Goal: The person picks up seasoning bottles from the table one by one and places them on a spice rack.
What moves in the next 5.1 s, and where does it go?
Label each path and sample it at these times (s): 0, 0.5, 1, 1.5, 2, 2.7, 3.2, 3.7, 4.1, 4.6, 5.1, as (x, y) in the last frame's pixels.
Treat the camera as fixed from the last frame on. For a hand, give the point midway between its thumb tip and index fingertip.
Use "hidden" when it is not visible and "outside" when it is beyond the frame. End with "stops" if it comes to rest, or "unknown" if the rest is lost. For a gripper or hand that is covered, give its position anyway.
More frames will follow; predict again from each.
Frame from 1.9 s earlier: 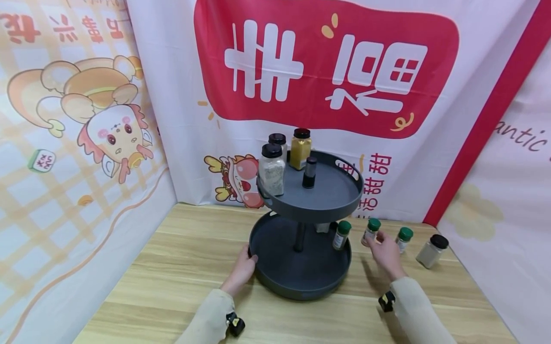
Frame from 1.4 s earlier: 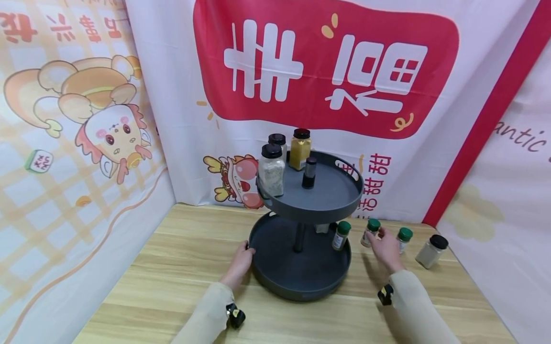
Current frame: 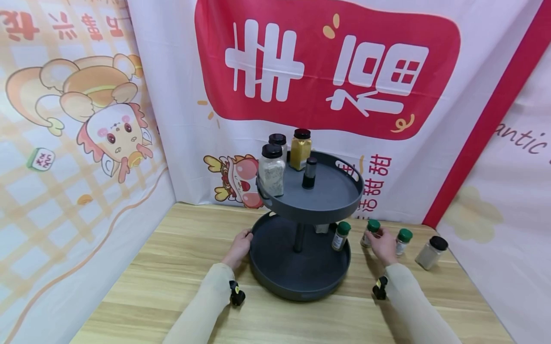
green-capped seasoning bottle: (370, 232) (370, 232) (369, 232) (366, 233) (365, 231) (365, 229) (364, 227) (362, 227) (359, 226) (353, 227) (349, 231)
left hand: (249, 231) (249, 232) (249, 232) (249, 233) (250, 234) (248, 237) (248, 239) stops
right hand: (367, 228) (366, 228) (365, 230) (361, 228) (360, 226) (361, 224) (360, 222) (359, 222) (355, 222) (349, 224) (343, 227)

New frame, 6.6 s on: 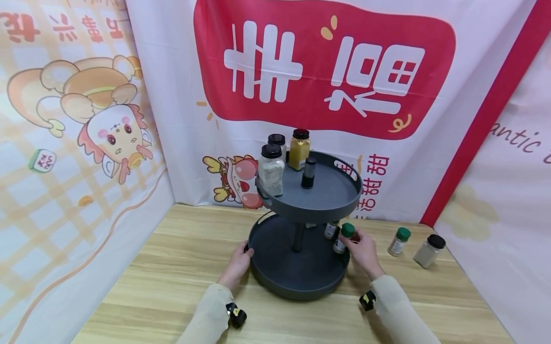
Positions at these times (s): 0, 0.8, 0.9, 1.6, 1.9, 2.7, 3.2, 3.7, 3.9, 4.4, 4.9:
right hand: (338, 233) (337, 234) (336, 235) (338, 234) (343, 236) (372, 243) (391, 247) (413, 250) (419, 252) (429, 253) (433, 251)

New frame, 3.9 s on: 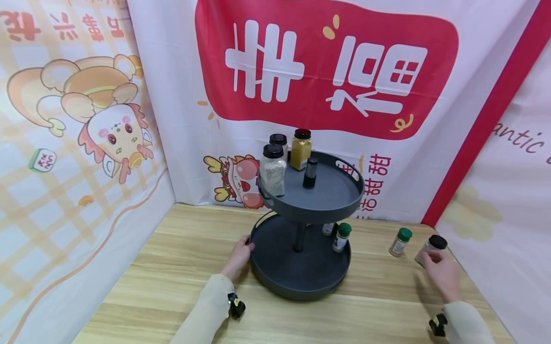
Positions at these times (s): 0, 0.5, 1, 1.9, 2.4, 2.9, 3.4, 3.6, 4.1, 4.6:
black-capped jar of beige seasoning: (431, 250) (431, 250) (431, 252) (431, 252) (431, 253) (430, 252) (430, 252) (430, 253) (423, 255) (411, 251)
right hand: (420, 252) (431, 253) (435, 251) (433, 247) (431, 246) (430, 246) (428, 247) (428, 248) (421, 251) (407, 247)

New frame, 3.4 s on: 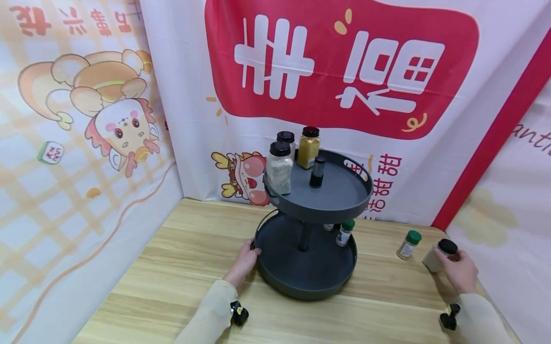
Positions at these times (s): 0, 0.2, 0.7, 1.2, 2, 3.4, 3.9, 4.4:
black-capped jar of beige seasoning: (440, 256) (440, 257) (433, 259) (420, 254) (398, 250) (375, 236) (367, 235) (357, 236)
left hand: (254, 243) (252, 241) (253, 233) (255, 231) (254, 230) (254, 237) stops
right hand: (438, 251) (438, 252) (430, 255) (416, 250) (394, 243) (371, 230) (365, 229) (355, 229)

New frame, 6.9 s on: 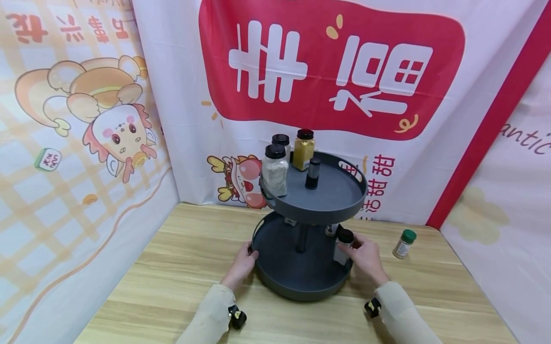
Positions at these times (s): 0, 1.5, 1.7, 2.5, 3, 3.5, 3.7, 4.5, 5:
left hand: (252, 246) (253, 249) (254, 249) (253, 247) (252, 238) (251, 233) (252, 233) (251, 238) (252, 243)
right hand: (336, 241) (344, 241) (349, 242) (373, 240) (385, 242) (393, 243) (397, 244) (405, 244) (406, 242)

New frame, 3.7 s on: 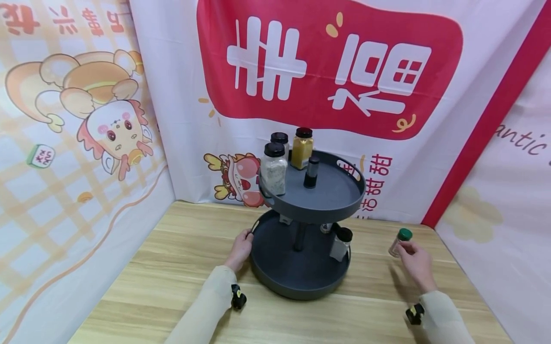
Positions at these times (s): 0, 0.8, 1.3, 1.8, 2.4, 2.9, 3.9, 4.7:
green-capped seasoning bottle: (400, 242) (400, 242) (400, 242) (401, 243) (401, 243) (400, 243) (395, 244) (383, 236)
left hand: (249, 231) (249, 237) (250, 242) (250, 245) (251, 248) (251, 248) (248, 240) (249, 230)
right hand: (393, 243) (402, 243) (402, 240) (401, 239) (400, 239) (395, 237) (389, 239) (377, 232)

